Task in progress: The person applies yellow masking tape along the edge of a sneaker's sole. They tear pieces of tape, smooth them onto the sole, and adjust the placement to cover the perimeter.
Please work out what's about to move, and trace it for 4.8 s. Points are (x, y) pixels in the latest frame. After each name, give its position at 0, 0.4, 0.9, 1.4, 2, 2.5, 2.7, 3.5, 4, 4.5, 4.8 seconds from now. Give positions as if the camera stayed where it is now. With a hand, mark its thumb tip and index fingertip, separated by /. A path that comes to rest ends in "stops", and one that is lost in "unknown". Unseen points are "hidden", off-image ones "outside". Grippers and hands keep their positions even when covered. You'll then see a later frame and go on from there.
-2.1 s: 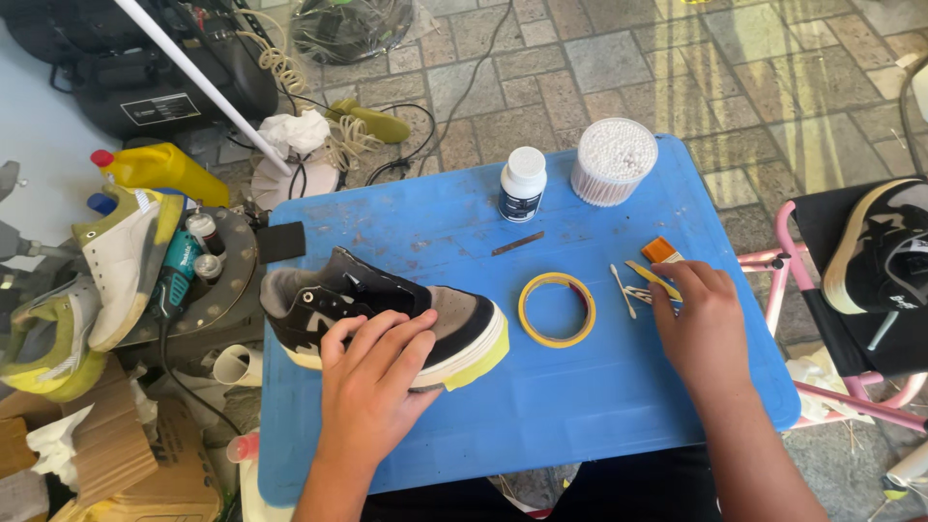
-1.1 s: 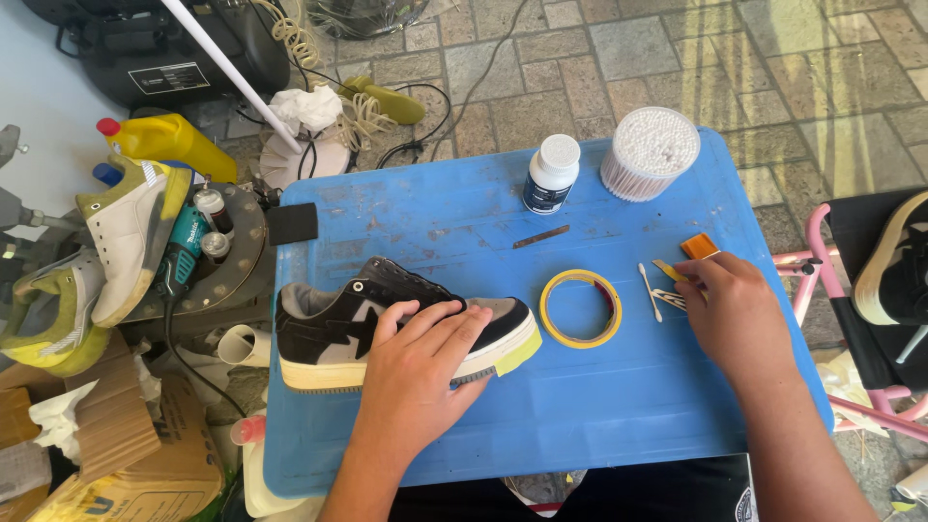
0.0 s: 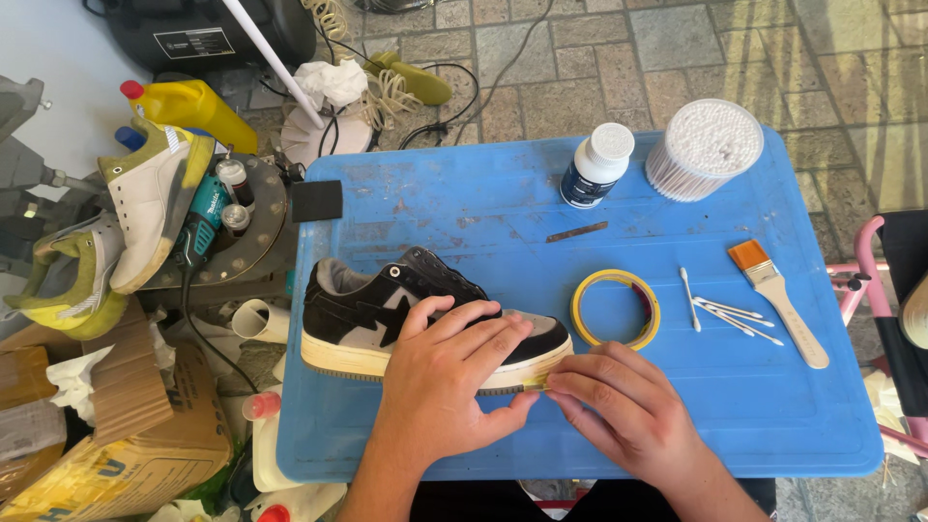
small yellow craft knife: (542, 387) (542, 395) (542, 422) (543, 430) (526, 423) stops
left hand: (532, 392)/(527, 326) (526, 397)/(527, 330) (529, 425)/(530, 359) (519, 424)/(533, 369) (518, 422)/(530, 371) (516, 430)/(529, 372) stops
right hand: (550, 401)/(557, 375) (554, 410)/(555, 387) (551, 436)/(554, 413) (539, 434)/(544, 415) (532, 432)/(535, 411) (530, 439)/(527, 411) (533, 442)/(528, 412) (533, 445)/(529, 414) (536, 446)/(532, 415) stops

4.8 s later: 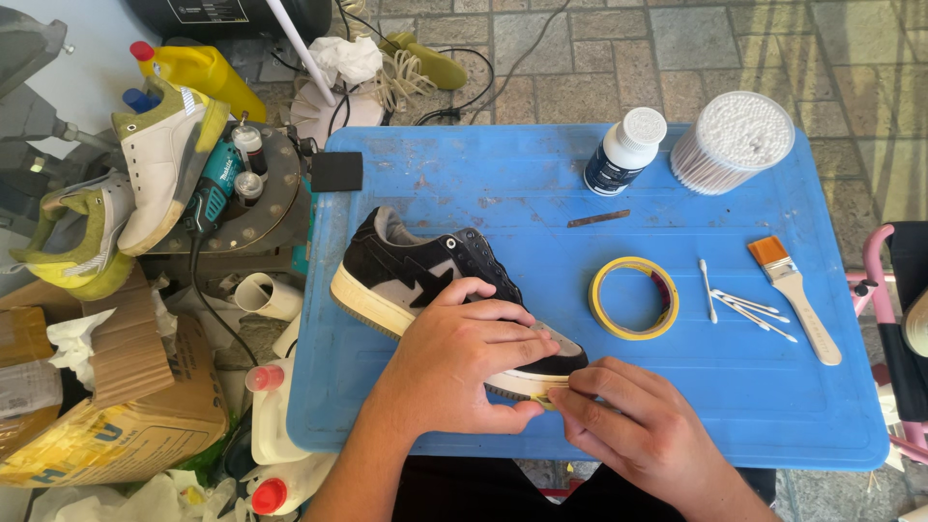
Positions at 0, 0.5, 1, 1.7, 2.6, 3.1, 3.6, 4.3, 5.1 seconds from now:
left hand: (536, 409)/(552, 351) (537, 408)/(553, 352) (535, 407)/(553, 352) (535, 406)/(553, 351) (531, 403)/(532, 391) stops

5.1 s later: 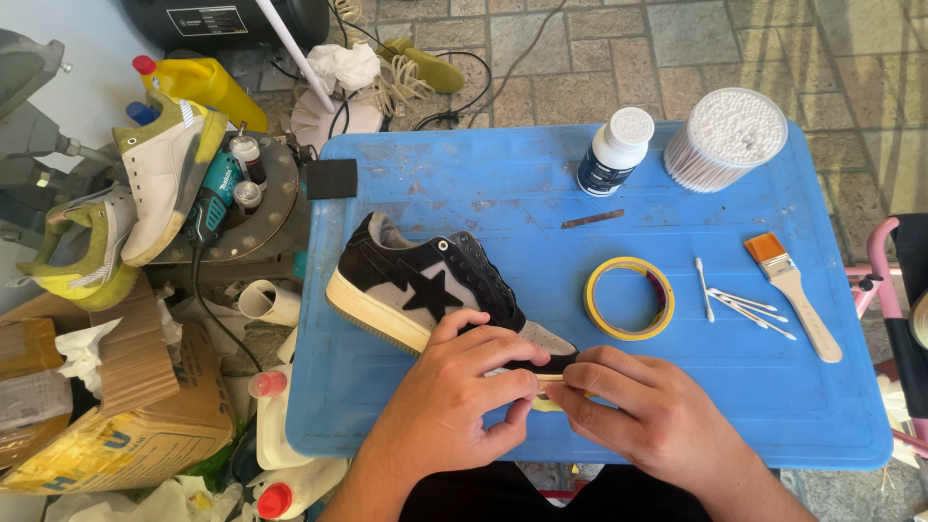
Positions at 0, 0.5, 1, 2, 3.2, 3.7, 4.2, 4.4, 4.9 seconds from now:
small yellow craft knife: hidden (550, 393) (545, 400) (540, 399) (551, 395) (551, 398) (548, 397) (546, 395) (580, 383)
right hand: (566, 422)/(553, 386) (572, 424)/(558, 387) (556, 424)/(554, 395) (550, 422)/(541, 386) (560, 418)/(562, 391) (560, 420)/(559, 391) (558, 415)/(558, 389) (555, 413)/(557, 387) (602, 390)/(607, 378)

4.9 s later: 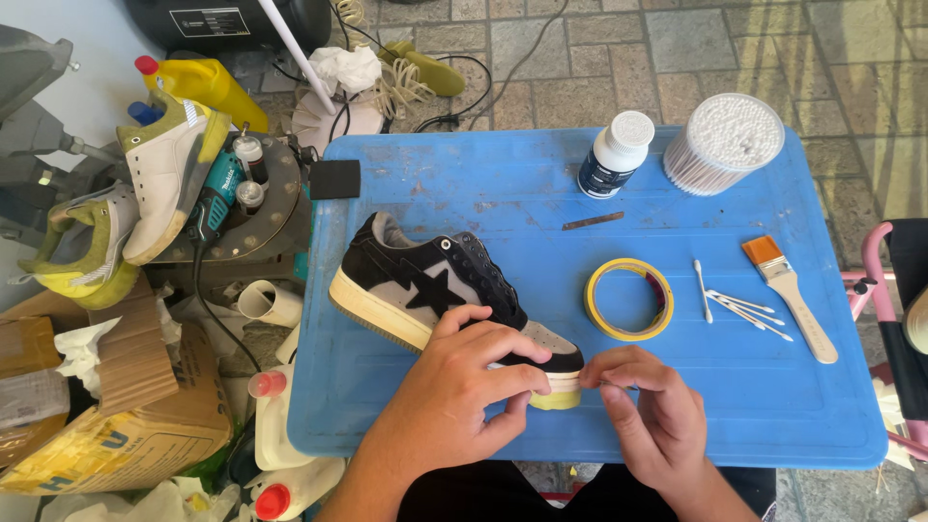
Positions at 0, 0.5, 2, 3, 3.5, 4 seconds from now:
small yellow craft knife: (582, 382) (610, 372) (614, 382) (580, 378) (575, 372) (614, 358)
left hand: (528, 399)/(536, 392) (526, 391)/(521, 383) (529, 408)/(527, 362) stops
right hand: (604, 390)/(610, 377) (565, 394)/(570, 355) (598, 387)/(610, 364) (569, 410)/(536, 386) (570, 389)/(556, 360) (621, 364)/(606, 350)

